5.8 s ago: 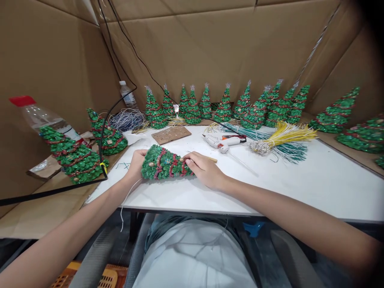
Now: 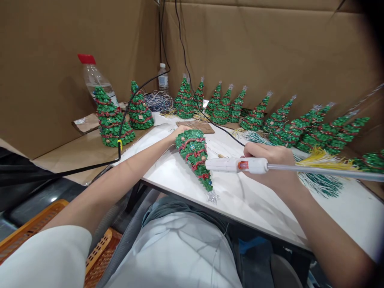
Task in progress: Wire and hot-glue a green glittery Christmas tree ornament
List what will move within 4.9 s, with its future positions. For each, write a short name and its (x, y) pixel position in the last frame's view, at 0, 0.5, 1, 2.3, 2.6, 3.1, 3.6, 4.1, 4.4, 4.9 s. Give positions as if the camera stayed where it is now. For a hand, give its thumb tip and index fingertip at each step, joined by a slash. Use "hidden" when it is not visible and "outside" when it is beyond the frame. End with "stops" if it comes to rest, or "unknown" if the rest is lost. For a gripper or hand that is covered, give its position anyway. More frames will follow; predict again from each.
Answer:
white hot glue gun: (239, 165) (242, 169) (243, 171) (241, 181) (242, 181) (242, 178) (242, 169) (241, 154) (242, 154) (246, 154)
left hand: (193, 136)/(193, 137) (194, 137)/(194, 137) (195, 120)/(193, 139) (195, 126)/(198, 135) stops
right hand: (245, 159)/(250, 162) (245, 155)/(252, 162) (246, 155)/(254, 162) (245, 155)/(254, 167) (243, 156)/(253, 167) (249, 155)/(253, 166) (242, 161)/(250, 164) (236, 163)/(243, 165) stops

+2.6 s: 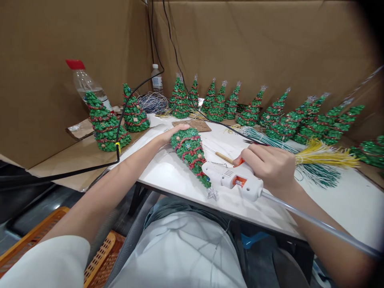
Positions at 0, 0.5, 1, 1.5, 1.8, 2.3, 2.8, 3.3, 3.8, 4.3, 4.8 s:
white hot glue gun: (236, 178) (236, 176) (237, 166) (236, 151) (236, 151) (241, 151) (251, 141) (244, 148) (242, 147) (242, 146) (239, 143)
left hand: (190, 125)/(194, 134) (191, 126)/(192, 133) (190, 125)/(193, 134) (189, 125)/(192, 136) (189, 125)/(193, 135) (190, 126)/(193, 135) (191, 127)/(191, 133) (191, 124)/(193, 135) (191, 133)/(191, 137) (187, 143)/(185, 142) (190, 143)/(190, 142)
right hand: (237, 152)/(248, 163) (243, 151)/(248, 162) (237, 158)/(246, 160) (232, 160)/(239, 162) (234, 158)/(243, 161) (234, 157)/(241, 158) (246, 144)/(258, 147) (249, 148)/(253, 143) (254, 148)/(251, 145) (255, 152)/(250, 145) (230, 150)/(228, 148)

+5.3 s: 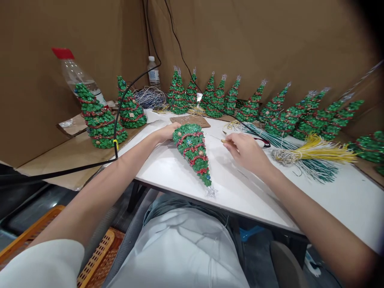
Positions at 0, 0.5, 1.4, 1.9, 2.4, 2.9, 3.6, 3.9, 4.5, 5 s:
wooden-handled awl: (227, 143) (224, 153) (222, 153) (222, 153) (222, 154) (222, 154) (225, 152) stops
left hand: (188, 138)/(190, 137) (195, 135)/(197, 136) (196, 125)/(198, 133) (196, 130)/(198, 133) (195, 128)/(199, 132) (196, 129)/(199, 132) (194, 133)/(194, 135) (194, 134)/(193, 135) (191, 117)/(193, 126) (188, 154)/(191, 155)
right hand: (225, 145)/(224, 147) (222, 154)/(223, 154) (220, 154)/(221, 155) (219, 154)/(220, 156) (219, 154)/(221, 156) (219, 154)/(222, 157) (222, 155)/(224, 153) stops

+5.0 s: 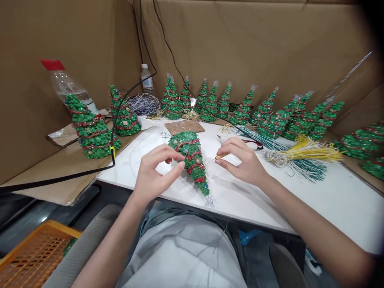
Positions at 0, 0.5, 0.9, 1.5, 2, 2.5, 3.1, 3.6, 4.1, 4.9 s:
left hand: (183, 162)/(186, 162) (177, 164)/(182, 165) (183, 168)/(188, 166) (184, 169)/(189, 168) stops

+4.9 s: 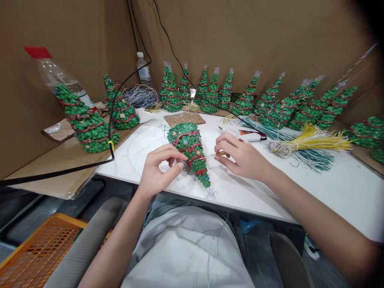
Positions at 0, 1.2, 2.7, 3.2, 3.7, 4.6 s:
wooden-handled awl: (221, 155) (222, 156) (225, 152) (226, 150) (225, 135) (227, 142)
right hand: (218, 157)/(217, 156) (218, 157)/(217, 156) (217, 154)/(217, 150) (219, 151)/(218, 149) (221, 136)/(217, 139) (218, 139)/(216, 145)

